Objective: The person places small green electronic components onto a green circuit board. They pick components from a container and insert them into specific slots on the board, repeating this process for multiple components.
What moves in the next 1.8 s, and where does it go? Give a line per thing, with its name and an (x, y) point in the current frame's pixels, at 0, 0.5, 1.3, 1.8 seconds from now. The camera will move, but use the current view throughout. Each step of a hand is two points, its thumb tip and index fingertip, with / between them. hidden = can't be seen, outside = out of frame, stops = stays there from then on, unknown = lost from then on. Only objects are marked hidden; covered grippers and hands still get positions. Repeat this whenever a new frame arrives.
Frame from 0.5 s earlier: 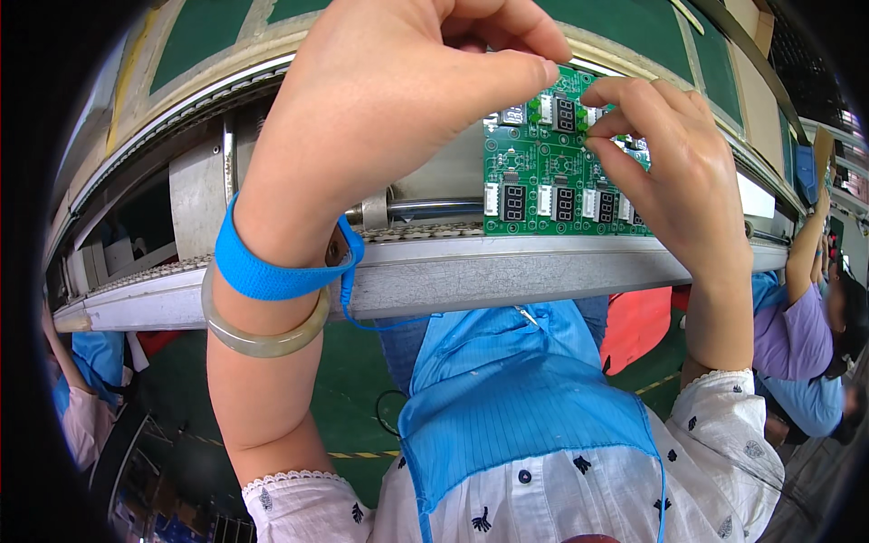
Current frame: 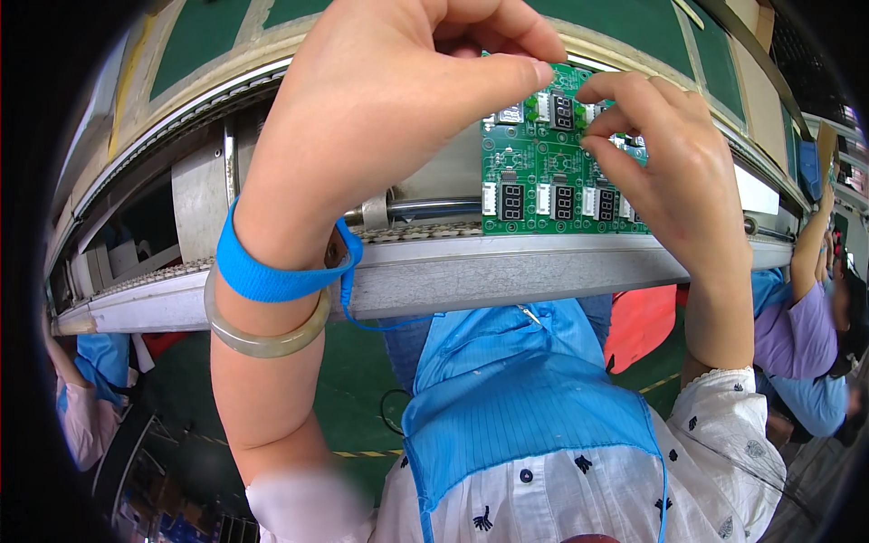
left hand: (545, 71)/(540, 55) (518, 88)/(527, 67) (497, 120)/(530, 97) (495, 126)/(546, 102)
right hand: (605, 135)/(594, 95) (652, 94)/(663, 73) (680, 81)/(690, 74) (676, 79)/(686, 75)

